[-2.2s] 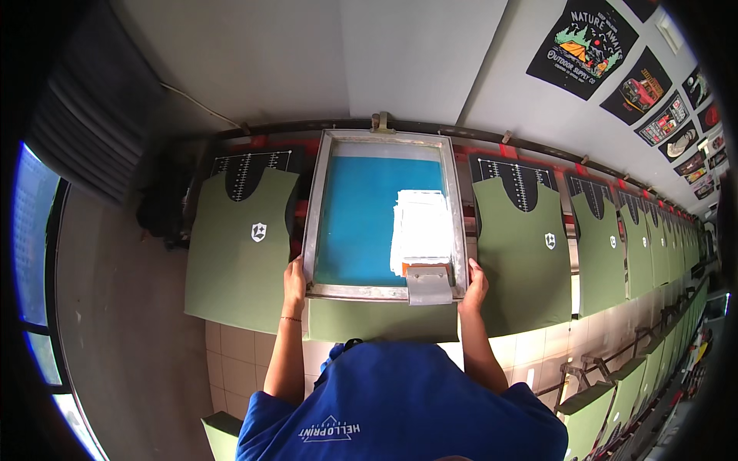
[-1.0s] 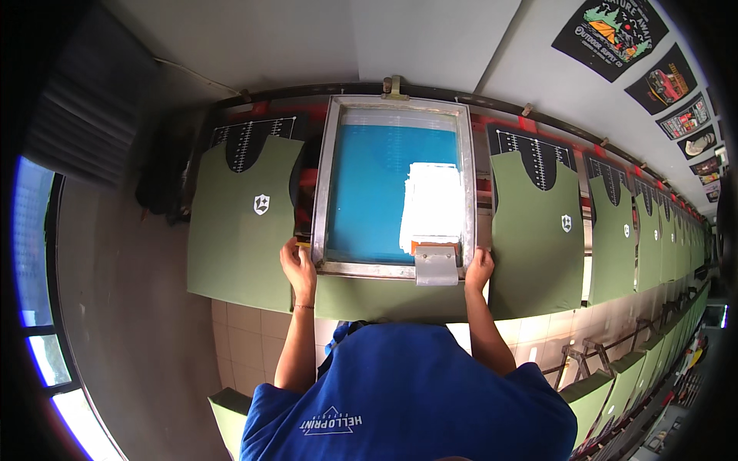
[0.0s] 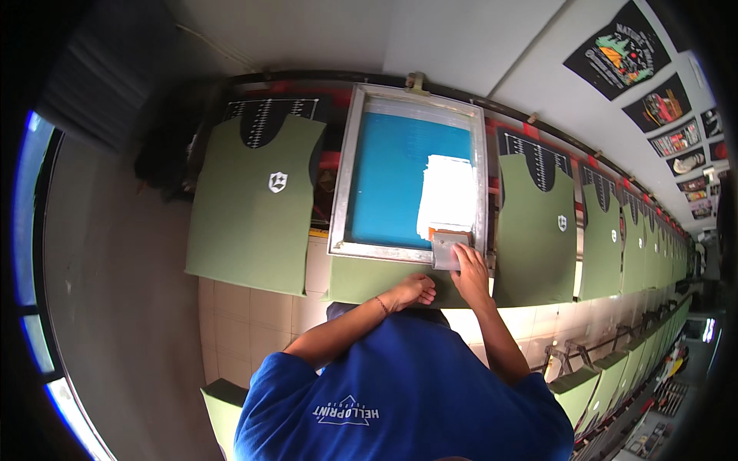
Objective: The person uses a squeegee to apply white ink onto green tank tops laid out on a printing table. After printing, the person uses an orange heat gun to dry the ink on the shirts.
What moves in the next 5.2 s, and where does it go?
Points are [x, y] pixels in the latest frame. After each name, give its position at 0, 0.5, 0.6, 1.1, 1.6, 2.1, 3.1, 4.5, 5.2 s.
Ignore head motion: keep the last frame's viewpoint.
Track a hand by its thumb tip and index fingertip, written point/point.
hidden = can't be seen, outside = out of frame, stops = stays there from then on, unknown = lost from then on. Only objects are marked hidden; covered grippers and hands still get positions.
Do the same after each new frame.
aluminium screen-printing frame with blue mesh: [412, 173] [412, 173] [412, 173] [412, 173] [412, 173] [412, 173] [412, 173] [403, 172] [447, 186]
squeegee with metal handle and orange blade: [450, 248] [452, 204] [453, 180] [443, 218] [444, 194] [438, 249] [436, 229] [569, 260] [569, 260]
left hand: [433, 281]/[434, 287] [430, 259]/[437, 269] [428, 260]/[435, 271] [430, 260]/[435, 273] [441, 200]/[446, 190] [442, 258]/[449, 241] [436, 237]/[447, 220] [323, 207]/[321, 219] [365, 229]/[366, 245]
right hand: [454, 271]/[457, 247] [467, 213]/[468, 205] [468, 188]/[468, 179] [458, 228]/[459, 217] [463, 199]/[459, 193] [459, 253]/[453, 243] [458, 228]/[453, 220] [474, 235]/[472, 231] [516, 245]/[510, 248]

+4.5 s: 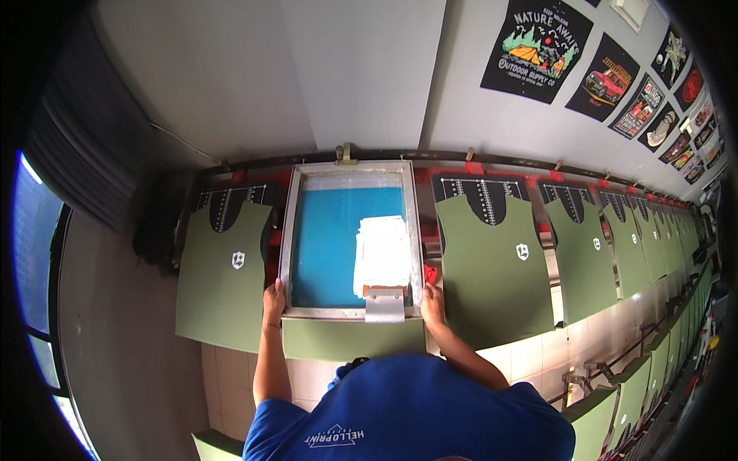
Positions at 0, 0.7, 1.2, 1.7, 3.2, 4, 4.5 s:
aluminium screen-printing frame with blue mesh: [352, 239] [388, 246] [491, 241] [487, 233] stops
squeegee with metal handle and orange blade: [384, 303] [384, 303] [384, 303] [384, 303] [384, 303] [384, 303] [516, 261]
left hand: [279, 278]/[282, 290] [307, 295]/[314, 309] [436, 289]/[434, 298] [437, 276]/[436, 290] [428, 284]/[424, 286] [522, 315]/[523, 320] [515, 301]/[519, 310]
right hand: [425, 287]/[426, 284] [472, 288]/[468, 293] [555, 282]/[554, 290] [554, 271]/[549, 270] [551, 276]/[546, 275] [534, 306]/[536, 286] [537, 260]/[535, 256]

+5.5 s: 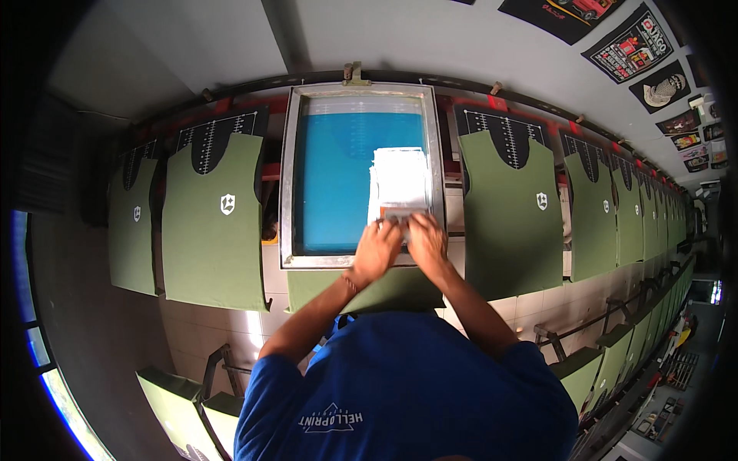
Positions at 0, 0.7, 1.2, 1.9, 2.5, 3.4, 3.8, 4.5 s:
aluminium screen-printing frame with blue mesh: [362, 172] [362, 172] [362, 172] [362, 172] [367, 168] [478, 184] [526, 184] [523, 180]
squeegee with metal handle and orange blade: [401, 224] [403, 247] [406, 179] [474, 239] stops
left hand: [397, 243]/[402, 224] [394, 258]/[401, 243] [400, 190]/[404, 179] [311, 222]/[301, 209] [276, 216]/[277, 223] [396, 238]/[396, 238] [456, 223]/[447, 224] [456, 223]/[445, 218]
right hand: [415, 234]/[409, 220] [415, 252]/[409, 242] [419, 188]/[416, 182] [442, 238]/[451, 218] [439, 223]/[439, 224] [543, 231]/[537, 240] [567, 226]/[564, 234] [562, 222]/[557, 223]

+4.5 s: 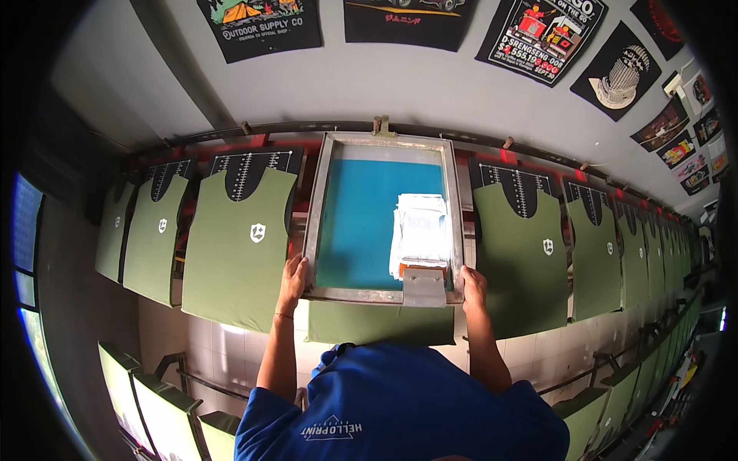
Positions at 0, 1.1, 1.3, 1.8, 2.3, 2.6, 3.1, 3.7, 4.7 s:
squeegee with metal handle and orange blade: [423, 285] [423, 285] [423, 285] [420, 280] [421, 208] [418, 231] [417, 285] [422, 263] [419, 281]
left hand: [303, 260]/[303, 256] [307, 270]/[305, 266] [363, 295]/[368, 300] [405, 304]/[412, 310] [406, 301]/[411, 311] [404, 299]/[412, 309] [410, 296]/[407, 283] [412, 274]/[418, 261] [409, 297]/[413, 282]
right hand: [463, 267]/[460, 268] [462, 263]/[459, 268] [461, 265]/[462, 265] [432, 296]/[428, 280] [436, 211]/[432, 208] [434, 237]/[431, 233] [431, 290]/[426, 280] [436, 268]/[432, 263] [432, 295]/[426, 278]

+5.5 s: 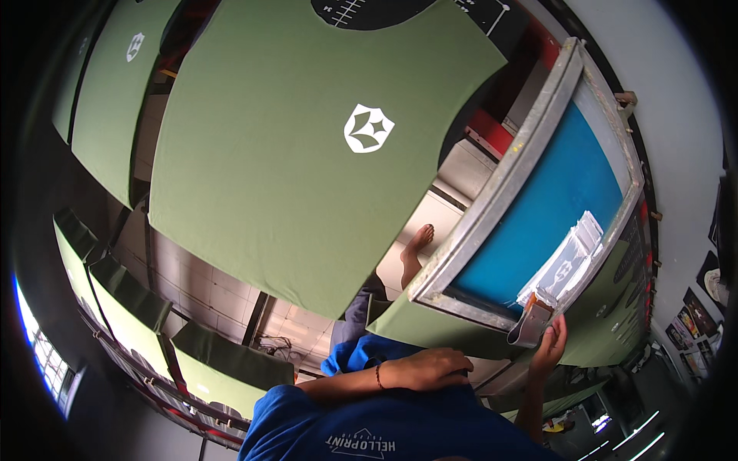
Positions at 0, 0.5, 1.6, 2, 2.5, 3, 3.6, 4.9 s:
aluminium screen-printing frame with blue mesh: [551, 203] [551, 203] [552, 197] [562, 227] [599, 289] [604, 279] [596, 267] [594, 260]
squeegee with metal handle and orange blade: [532, 322] [532, 322] [532, 322] [532, 322] [532, 322] [532, 322] [532, 322] [580, 335]
left hand: [465, 381]/[471, 369] [461, 378]/[472, 362] [440, 197]/[412, 202] [468, 243]/[446, 244] [558, 310]/[544, 313] [571, 304]/[557, 304] [550, 299]/[549, 288] [558, 349]/[553, 351]
right hand: [551, 330]/[561, 316] [566, 324]/[568, 315] [544, 280]/[539, 273] [558, 302]/[553, 295] [587, 332]/[582, 328] [592, 324]/[589, 320] [589, 320]/[585, 316] [575, 347]/[583, 340]

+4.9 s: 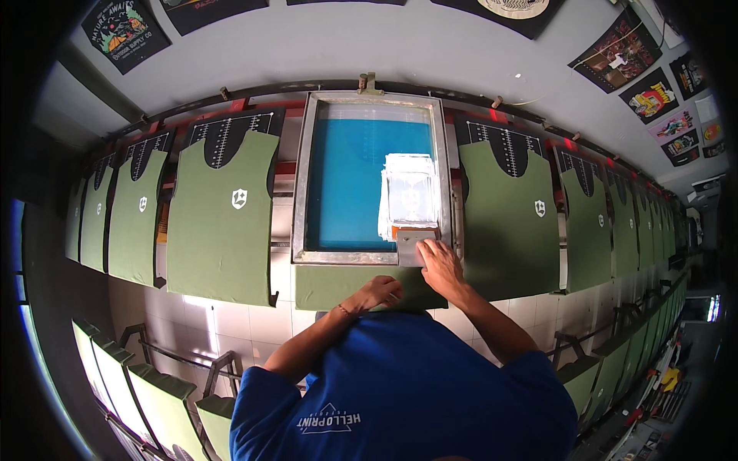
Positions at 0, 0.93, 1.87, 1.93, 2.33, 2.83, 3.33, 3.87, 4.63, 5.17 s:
aluminium screen-printing frame with blue mesh: [375, 175] [375, 175] [375, 175] [375, 175] [375, 175] [375, 175] [375, 175] [368, 173] [448, 184] [505, 189]
squeegee with metal handle and orange blade: [416, 245] [410, 221] [409, 237] [411, 245] [411, 182] [408, 245] stops
left hand: [397, 279]/[401, 287] [402, 261]/[409, 273] [405, 227]/[406, 218] [403, 253]/[406, 241] [407, 188]/[406, 181] [400, 258]/[404, 242] [323, 221]/[314, 208] [284, 219]/[285, 227] [372, 239]/[373, 240] [459, 231]/[454, 234]
right hand: [427, 263]/[422, 246] [426, 230]/[422, 221] [428, 225]/[421, 216] [425, 249]/[419, 241] [425, 187]/[420, 182] [422, 257]/[416, 240] [449, 240]/[459, 225] [441, 222]/[439, 217] [520, 234]/[516, 228] [559, 233]/[554, 229]

